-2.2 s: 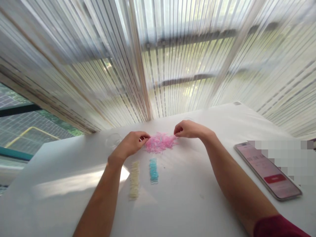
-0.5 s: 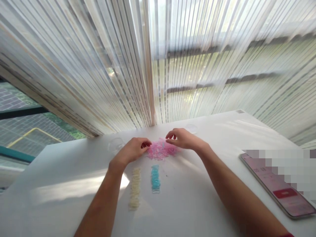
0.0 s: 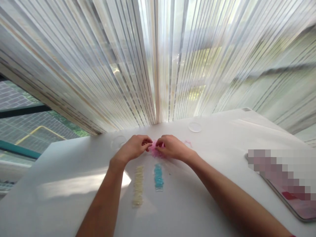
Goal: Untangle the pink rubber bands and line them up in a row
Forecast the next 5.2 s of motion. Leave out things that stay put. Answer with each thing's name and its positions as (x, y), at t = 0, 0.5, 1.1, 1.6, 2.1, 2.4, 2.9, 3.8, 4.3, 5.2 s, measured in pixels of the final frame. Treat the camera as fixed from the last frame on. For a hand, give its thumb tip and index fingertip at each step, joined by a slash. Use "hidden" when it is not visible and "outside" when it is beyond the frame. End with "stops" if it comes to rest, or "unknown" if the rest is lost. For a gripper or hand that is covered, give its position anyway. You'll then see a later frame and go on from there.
pile of pink rubber bands: (156, 149) (158, 149) (167, 147) (167, 147) (167, 147) (167, 147) (167, 147) (167, 147) (167, 147) (160, 146)
small blue rubber band: hidden hidden (158, 147) (157, 149) (160, 152) (163, 163) (159, 191) (159, 193) (159, 191) hidden
left hand: (153, 144)/(154, 146) (152, 146)/(154, 145) (159, 149)/(160, 150) (155, 150)/(157, 151) (156, 152)/(157, 154) (156, 154)/(158, 154) (148, 152)/(148, 151) (155, 152)/(156, 152) (155, 153)/(156, 154) (153, 152)/(153, 155)
right hand: (158, 147)/(157, 148) (160, 145)/(158, 147) (160, 151)/(160, 154) (159, 153)/(160, 154) (162, 153)/(163, 156) (166, 164)/(166, 167) (164, 190)/(161, 193) (164, 198)/(161, 199) (170, 177)/(168, 180) (164, 152)/(163, 151)

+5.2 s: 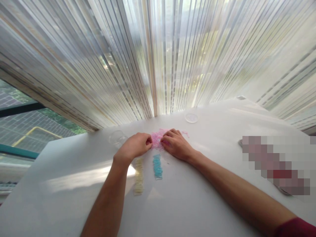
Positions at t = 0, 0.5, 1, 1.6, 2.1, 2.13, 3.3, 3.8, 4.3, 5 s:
small blue rubber band: hidden hidden hidden hidden hidden hidden hidden hidden (162, 137) (159, 179)
left hand: (151, 144)/(151, 147) (155, 142)/(156, 143) (156, 140)/(158, 139) (157, 139)/(158, 140) (158, 140)/(158, 141) (158, 140)/(158, 141) (156, 138)/(156, 138) (158, 141)/(158, 139) (160, 139)/(159, 139) (152, 182)/(156, 179)
right hand: (162, 143)/(160, 143) (163, 144)/(160, 143) (163, 145)/(159, 143) (164, 144)/(160, 143) (163, 144)/(160, 144) (164, 144)/(160, 144) (164, 139)/(163, 139) (164, 137)/(163, 138) (164, 138)/(163, 139) (166, 177)/(164, 176)

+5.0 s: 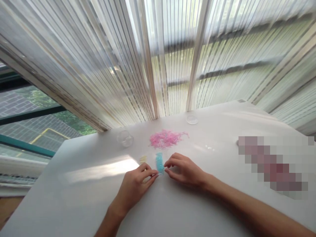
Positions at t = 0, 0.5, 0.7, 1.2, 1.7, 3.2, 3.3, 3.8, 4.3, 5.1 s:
left hand: (155, 175)/(159, 174) (156, 177)/(159, 174) (156, 176)/(159, 174) (156, 176)/(159, 175) (155, 176)/(158, 175) (148, 143)/(149, 141) (148, 138)/(150, 137) (153, 139)/(153, 139) stops
right hand: (167, 172)/(165, 171) (166, 175)/(164, 176) (167, 174)/(164, 175) (166, 174)/(164, 176) (166, 175)/(165, 176) (176, 155)/(175, 157) (176, 155)/(175, 157) (176, 154)/(175, 157) (175, 154)/(175, 157) (180, 134)/(177, 134)

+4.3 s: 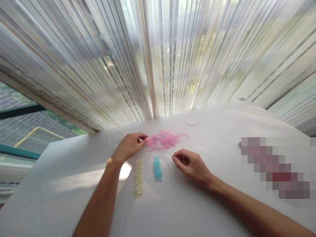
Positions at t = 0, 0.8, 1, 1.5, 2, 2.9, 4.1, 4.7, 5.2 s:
pile of pink rubber bands: (162, 140) (162, 140) (162, 140) (161, 141) (155, 143) (159, 142) stops
left hand: (147, 140)/(148, 139) (147, 140)/(149, 141) (146, 139)/(148, 139) (148, 141)/(150, 139) (148, 138)/(150, 138) (152, 140)/(153, 140) (155, 141)/(155, 142) (153, 141)/(153, 141) (151, 140)/(151, 140)
right hand: (174, 159)/(174, 162) (179, 136)/(176, 135) (180, 129)/(177, 129) (171, 134)/(167, 134) (157, 139)/(157, 136) (164, 135)/(162, 137) (163, 138)/(161, 137) (163, 136)/(161, 138) (168, 134)/(165, 136)

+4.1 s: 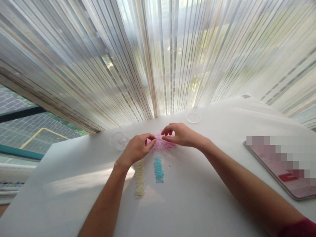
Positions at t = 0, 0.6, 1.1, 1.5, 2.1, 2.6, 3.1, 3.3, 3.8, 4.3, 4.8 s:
small pink rubber band: hidden hidden (166, 133) (162, 137) (160, 137) (161, 136) (155, 135) (156, 135) (160, 134) stops
left hand: (156, 141)/(156, 142) (154, 141)/(154, 141) (152, 141)/(152, 140) (158, 142)/(158, 141) (157, 139)/(156, 138) (155, 137)/(154, 138) (153, 136)/(152, 137) (153, 137)/(153, 137) (156, 138)/(156, 138) (157, 137)/(158, 137) (158, 136)/(156, 132)

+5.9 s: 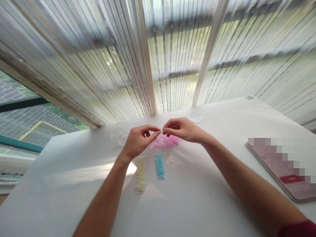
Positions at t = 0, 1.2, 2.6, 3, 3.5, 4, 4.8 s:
right hand: (163, 132)/(163, 134) (171, 136)/(168, 137) (171, 134)/(168, 135) (168, 136)/(164, 136) (169, 137)/(165, 137) (170, 134)/(165, 135) (160, 132)/(159, 129)

